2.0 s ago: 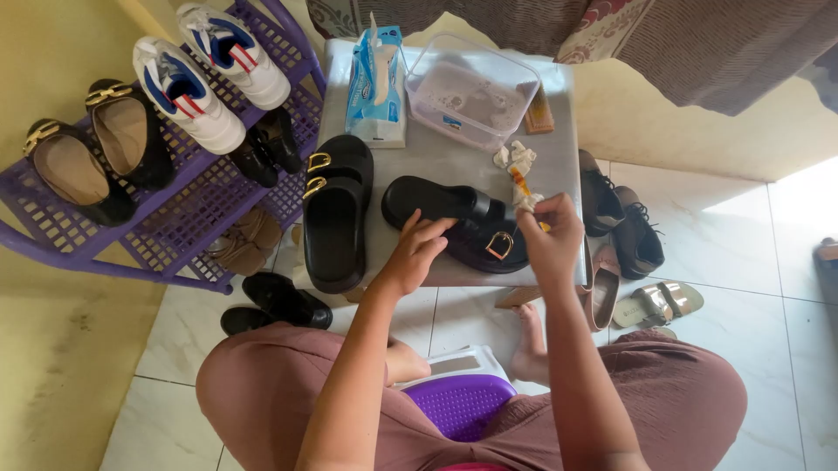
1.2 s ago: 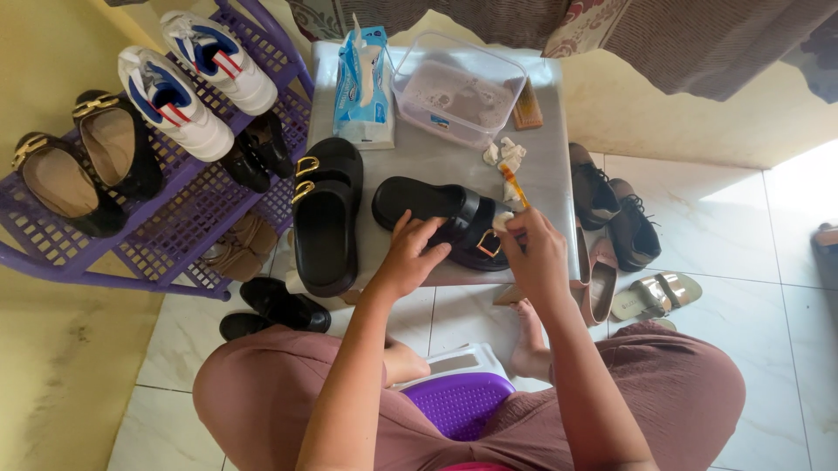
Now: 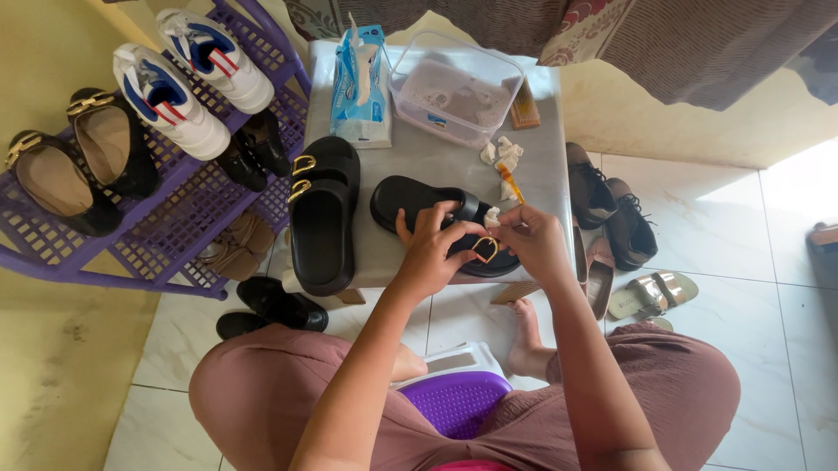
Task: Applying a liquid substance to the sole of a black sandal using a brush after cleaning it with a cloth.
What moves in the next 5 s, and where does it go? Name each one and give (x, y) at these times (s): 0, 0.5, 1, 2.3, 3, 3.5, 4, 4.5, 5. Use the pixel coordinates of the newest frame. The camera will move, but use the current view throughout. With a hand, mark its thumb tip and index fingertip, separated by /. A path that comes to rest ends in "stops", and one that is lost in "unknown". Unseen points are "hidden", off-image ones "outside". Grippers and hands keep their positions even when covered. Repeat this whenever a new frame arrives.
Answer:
small crumpled tissue wad: (494, 218) (490, 223) (484, 230) hidden (500, 218) (502, 228) stops
right hand: (499, 233)/(500, 226) (500, 233)/(495, 228) (494, 233)/(487, 234) (484, 230)/(489, 229) (507, 211)/(515, 206) (496, 227)/(498, 221) (498, 229)/(492, 222) (495, 225)/(494, 222) (507, 234)/(505, 228)

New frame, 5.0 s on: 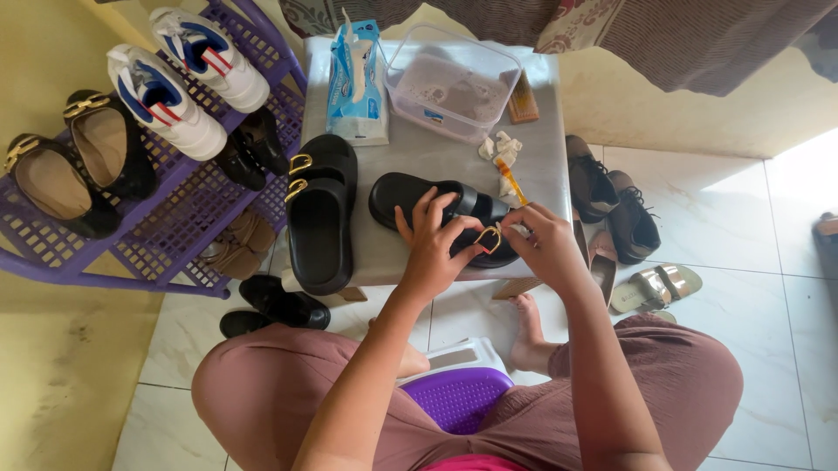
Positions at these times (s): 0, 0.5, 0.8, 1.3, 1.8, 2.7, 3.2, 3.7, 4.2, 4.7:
left hand: (482, 249)/(478, 231) (483, 251)/(476, 233) (484, 247)/(477, 230) (483, 247)/(478, 231) (485, 248)/(479, 231) (482, 251)/(477, 228) (477, 252)/(477, 220) (485, 251)/(453, 192) (479, 253)/(453, 204) (479, 251)/(452, 204)
right hand: (505, 231)/(503, 225) (509, 230)/(504, 232) (509, 231)/(504, 225) (505, 228)/(503, 225) (506, 230)/(501, 222) (482, 234)/(488, 234) (489, 236)/(483, 237) (495, 224)/(489, 230) (499, 234)/(494, 236) (504, 237)/(499, 240)

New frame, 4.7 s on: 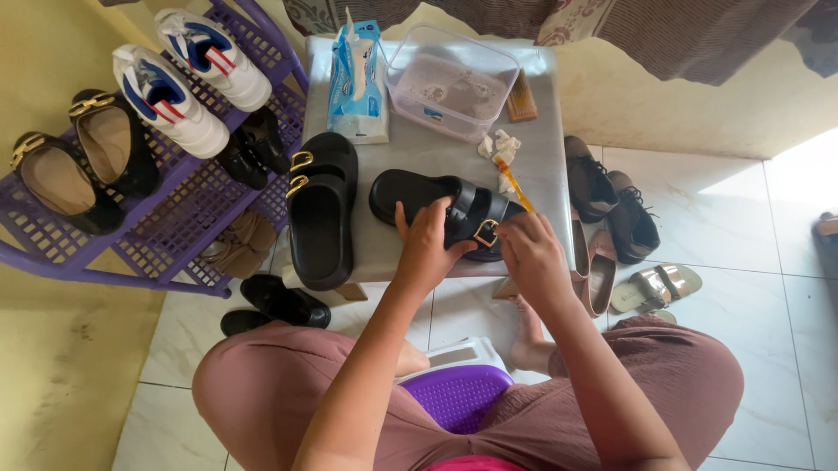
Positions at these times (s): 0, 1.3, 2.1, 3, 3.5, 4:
black sandal with one gold buckle: (446, 213) (443, 224) (434, 235) (431, 231) (434, 228) (438, 234)
small crumpled tissue wad: hidden (538, 206) (475, 218) (534, 181) stops
left hand: (477, 248)/(451, 201) (423, 212)/(428, 232) (440, 226)/(415, 244) (439, 225)/(421, 239) (409, 202)/(417, 207) (397, 156)/(389, 143)
right hand: (502, 233)/(497, 236) (550, 219)/(543, 199) (481, 222)/(483, 202) (529, 203)/(538, 186) (529, 223)/(534, 210) (525, 222)/(531, 209)

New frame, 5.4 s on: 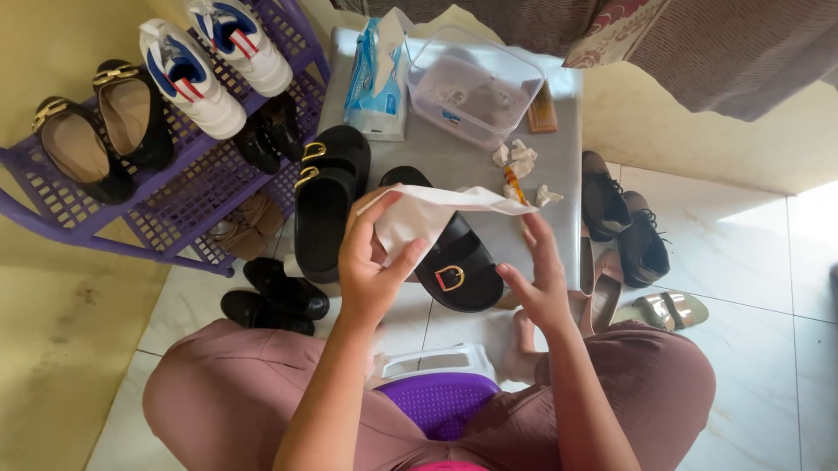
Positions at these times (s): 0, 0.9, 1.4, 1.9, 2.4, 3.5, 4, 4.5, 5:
white tissue sheet: (432, 213) (464, 260) (464, 249) (459, 262) (468, 274) (476, 285) (471, 297) (508, 278) (523, 278)
left hand: (425, 239)/(395, 195) (398, 243)/(395, 236) (420, 259)/(419, 249) (413, 257)/(413, 249) (416, 238)/(410, 234) (458, 285)/(470, 312) (467, 277)/(476, 304) (474, 298)/(498, 266) (498, 284)/(502, 267)
right hand: (496, 263)/(529, 210) (540, 253)/(546, 229) (540, 251)/(529, 239) (511, 268)/(507, 258) (500, 279)/(512, 251) (492, 305)/(494, 260) (486, 309)/(492, 311) (518, 291)/(507, 284) (510, 278)/(521, 266)

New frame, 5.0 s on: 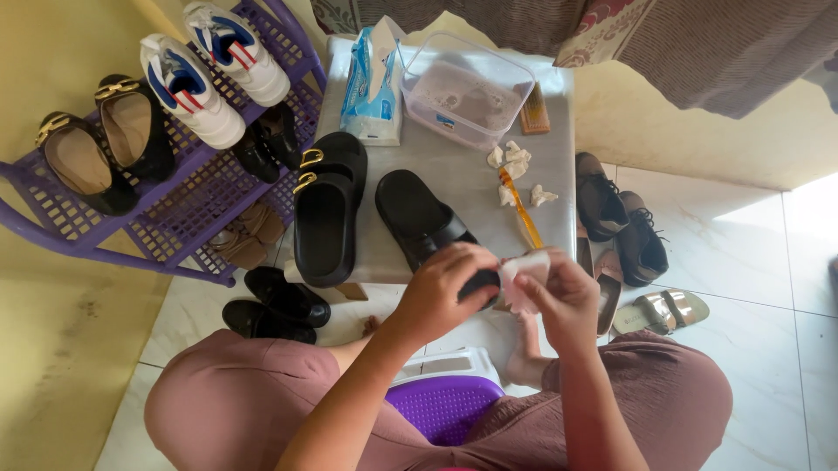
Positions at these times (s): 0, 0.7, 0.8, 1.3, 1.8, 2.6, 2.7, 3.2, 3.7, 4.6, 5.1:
black sandal with one gold buckle: (436, 238) (444, 246) (449, 250) (439, 252) (444, 280) (429, 245) (428, 244) (426, 242) (435, 227) (426, 228) (423, 229)
white tissue sheet: (522, 277) (474, 311) (510, 259) (446, 291) (517, 220) (523, 243) (539, 234) (572, 230) (540, 235) (538, 228) (538, 228)
orange toothbrush: (525, 218) (525, 218) (525, 218) (525, 218) (525, 218) (525, 218) (525, 218) (525, 218) (525, 218) (512, 202) (527, 150)
left hand: (498, 284)/(501, 266) (407, 215)/(392, 251) (410, 219)/(393, 251) (421, 222)/(394, 255) (421, 241)/(392, 270) (442, 224)/(417, 243) (444, 222)/(424, 239) (461, 254)/(448, 233) (430, 216)/(399, 234) (461, 221)/(443, 237) (461, 221)/(440, 238)
right hand: (510, 278)/(521, 265) (491, 314)/(475, 326) (532, 277)/(517, 279) (467, 306)/(442, 309) (519, 246)/(502, 238) (542, 247)/(553, 233) (553, 240)/(573, 226) (591, 236)/(587, 226) (558, 238)/(551, 223) (511, 240)/(516, 225) (551, 185)/(549, 177)

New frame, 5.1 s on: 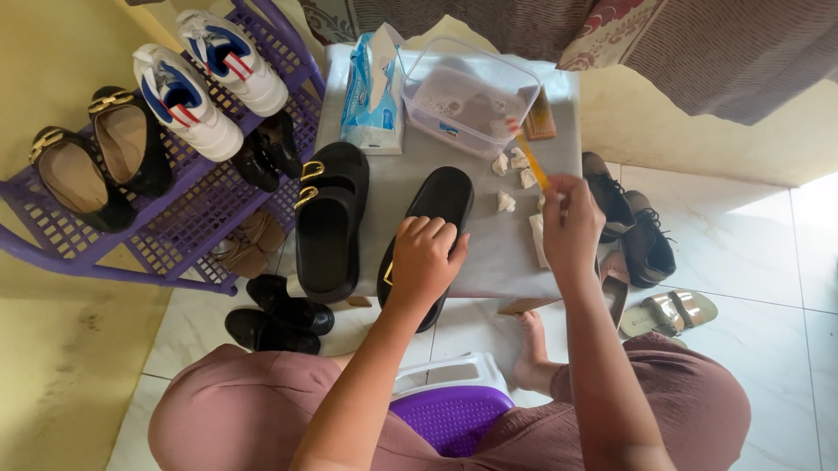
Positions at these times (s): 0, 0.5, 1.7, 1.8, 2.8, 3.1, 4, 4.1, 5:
black sandal with one gold buckle: (427, 246) (425, 247) (418, 206) (422, 214) (422, 215) (411, 218) (421, 216) (423, 213) (433, 225)
orange toothbrush: (534, 164) (491, 126) (489, 141) (491, 139) (509, 160) (512, 161) (498, 157) (493, 149) (434, 81)
left hand: (465, 234)/(445, 252) (461, 229)/(444, 252) (398, 240)/(389, 264) (402, 245)/(391, 267) (435, 249)/(403, 271) (429, 253)/(397, 278) (442, 249)/(412, 277) (444, 247)/(413, 275) (449, 256)/(419, 279)
right hand: (557, 195)/(555, 186) (523, 120)/(516, 111) (548, 148)/(541, 140) (546, 149)/(541, 141) (546, 164)/(540, 144) (544, 166)/(536, 147) (536, 170)/(532, 152) (535, 168)/(530, 150) (519, 162)/(514, 143)

